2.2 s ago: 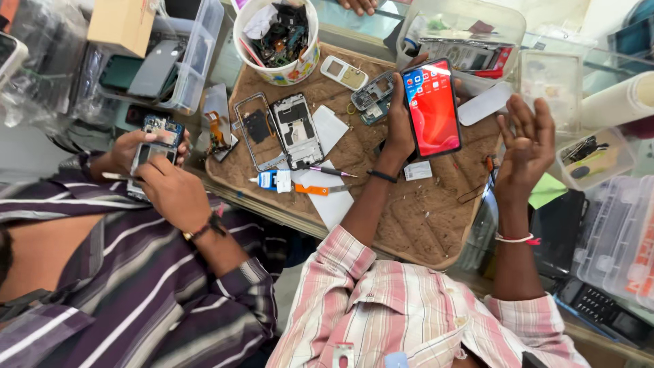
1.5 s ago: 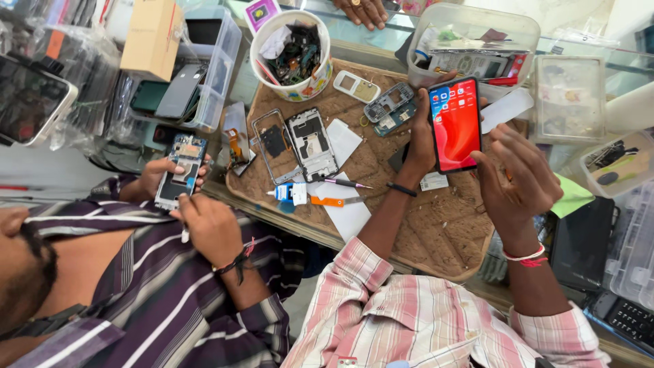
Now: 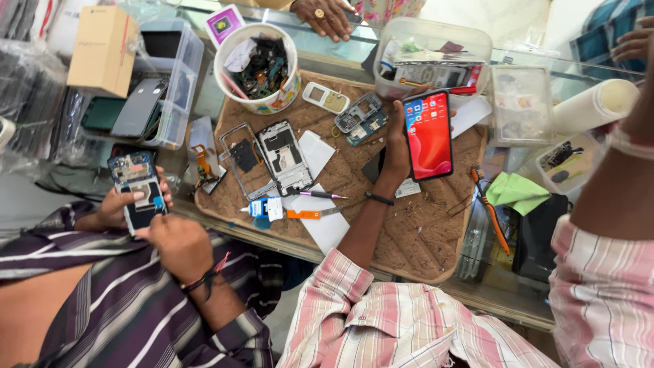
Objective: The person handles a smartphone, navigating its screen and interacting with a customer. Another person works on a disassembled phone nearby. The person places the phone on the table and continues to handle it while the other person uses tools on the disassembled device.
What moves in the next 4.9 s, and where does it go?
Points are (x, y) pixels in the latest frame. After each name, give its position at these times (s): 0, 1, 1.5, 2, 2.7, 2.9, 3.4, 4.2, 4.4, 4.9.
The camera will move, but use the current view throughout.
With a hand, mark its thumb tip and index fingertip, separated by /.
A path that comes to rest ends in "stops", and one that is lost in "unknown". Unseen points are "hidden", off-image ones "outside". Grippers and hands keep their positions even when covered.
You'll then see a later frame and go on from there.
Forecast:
black smartphone with lit screen: (428, 135) (445, 143) (434, 139) (443, 140) (441, 142) (438, 140) (436, 139) (438, 139) (436, 139) (446, 139)
left hand: (395, 101)/(427, 86) (417, 108)/(447, 99) (403, 106)/(436, 96) (410, 104)/(444, 91) (410, 105)/(439, 101) (404, 109)/(437, 98) (403, 105)/(436, 95) (404, 104)/(440, 91) (402, 103)/(439, 89) (407, 104)/(447, 89)
right hand: outside/(590, 26) (450, 180)/(514, 143) (470, 168)/(534, 141) (464, 152)/(514, 126) (447, 179)/(510, 147) (472, 185)/(565, 174) (454, 172)/(514, 143) (473, 138)/(479, 125) (463, 140)/(458, 141) (453, 150)/(448, 132)

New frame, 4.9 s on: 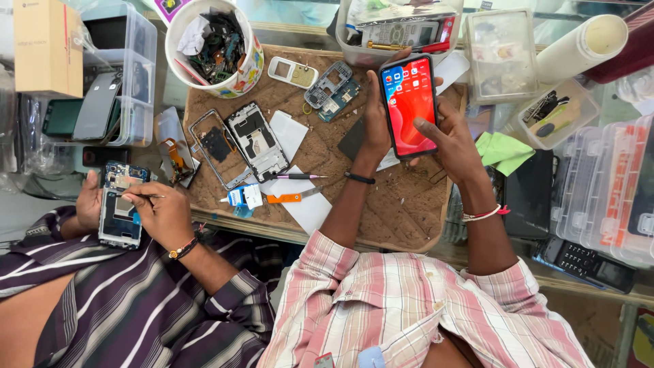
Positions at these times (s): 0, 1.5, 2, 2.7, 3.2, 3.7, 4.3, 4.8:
black smartphone with lit screen: (411, 107) (413, 104) (410, 104) (412, 104) (414, 105) (416, 105) (427, 110) (440, 105)
left hand: (366, 74)/(407, 52) (391, 79)/(403, 56) (389, 79)/(400, 57) (384, 76)/(400, 61) (386, 80)/(397, 64) (394, 81)/(404, 50) (405, 85)/(414, 51) (360, 74)/(374, 69)
right hand: (418, 120)/(414, 100) (412, 121)/(419, 107) (408, 122)/(415, 104) (410, 117)/(416, 102) (413, 119)/(417, 108) (415, 120)/(420, 103) (420, 120)/(415, 111) (438, 118)/(432, 94)

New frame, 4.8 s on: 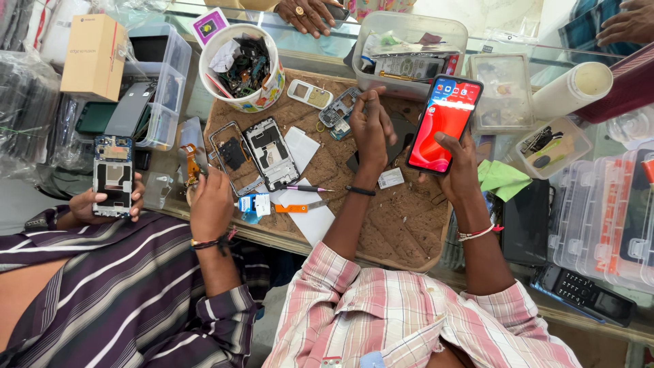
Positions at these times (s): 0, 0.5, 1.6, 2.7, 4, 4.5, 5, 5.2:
black smartphone with lit screen: (443, 125) (445, 127) (453, 123) (448, 124) (433, 131) (432, 131) stops
left hand: (373, 94)/(386, 92) (400, 103)/(403, 109) (407, 118)/(425, 99) (400, 121)/(421, 105) (408, 107)/(414, 90) (407, 105)/(411, 90) (404, 104)/(414, 91) (401, 104)/(406, 89)
right hand: (441, 135)/(436, 115) (443, 136)/(440, 116) (449, 133)/(448, 116) (443, 132)/(441, 120) (431, 144)/(430, 129) (430, 142)/(430, 132) (426, 142)/(430, 118) (424, 142)/(430, 124)

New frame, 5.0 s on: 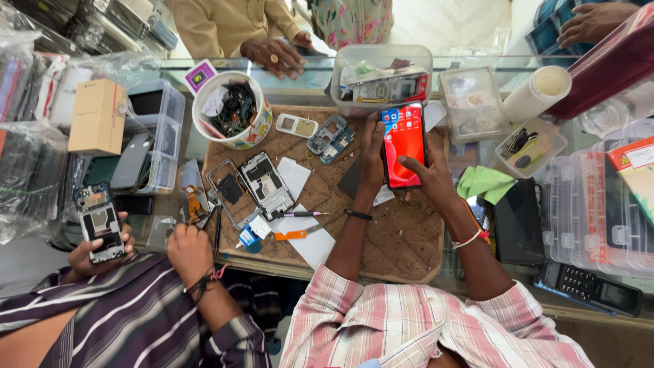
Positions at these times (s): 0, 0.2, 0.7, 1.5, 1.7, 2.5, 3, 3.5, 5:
left hand: (378, 126)/(387, 113) (376, 126)/(380, 112) (377, 123)/(388, 110) (384, 127)/(388, 109) (382, 128)/(386, 109) (389, 128)/(382, 120) (389, 131)/(383, 112) (382, 131)/(379, 99) (402, 144)/(386, 98)
right hand: (401, 158)/(402, 136) (401, 158)/(405, 141) (417, 157)/(409, 132) (406, 156)/(409, 132) (405, 160)/(405, 127) (396, 160)/(402, 138) (397, 156)/(399, 134) (403, 166)/(401, 129) (428, 140)/(414, 129)

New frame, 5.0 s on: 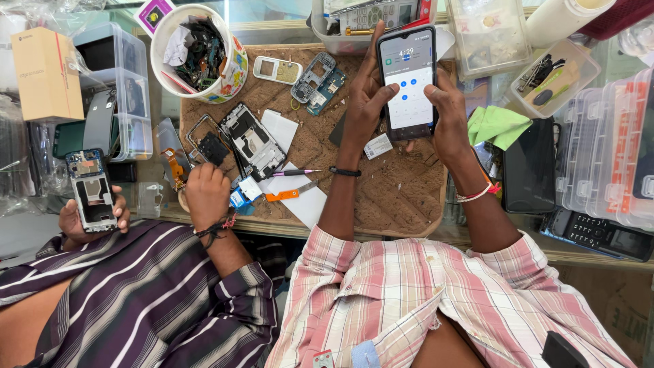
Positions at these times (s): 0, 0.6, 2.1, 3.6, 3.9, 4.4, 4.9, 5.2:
left hand: (398, 90)/(377, 30) (388, 84)/(378, 30) (384, 73)/(397, 34) (371, 68)/(389, 33) (370, 70)/(380, 30) stops
right hand: (430, 85)/(412, 70) (429, 84)/(413, 66) (451, 74)/(429, 61) (421, 90)/(415, 65) (413, 95)/(405, 70) (416, 92)/(417, 74) (413, 90)/(411, 71) (412, 91)/(409, 73)

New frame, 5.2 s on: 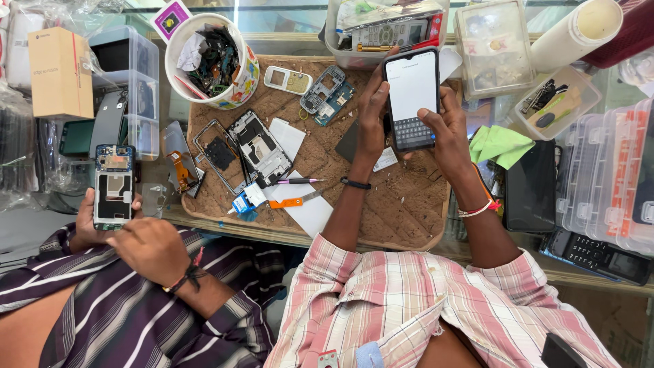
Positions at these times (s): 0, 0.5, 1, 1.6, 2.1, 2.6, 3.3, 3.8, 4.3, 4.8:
left hand: (383, 86)/(393, 50) (384, 86)/(394, 50) (384, 87)/(394, 51) (384, 86)/(396, 52) (369, 85)/(392, 53) (372, 83)/(394, 52) (374, 83)/(395, 52) (375, 83)/(394, 54) (376, 80)/(395, 51) (382, 87)/(390, 54)

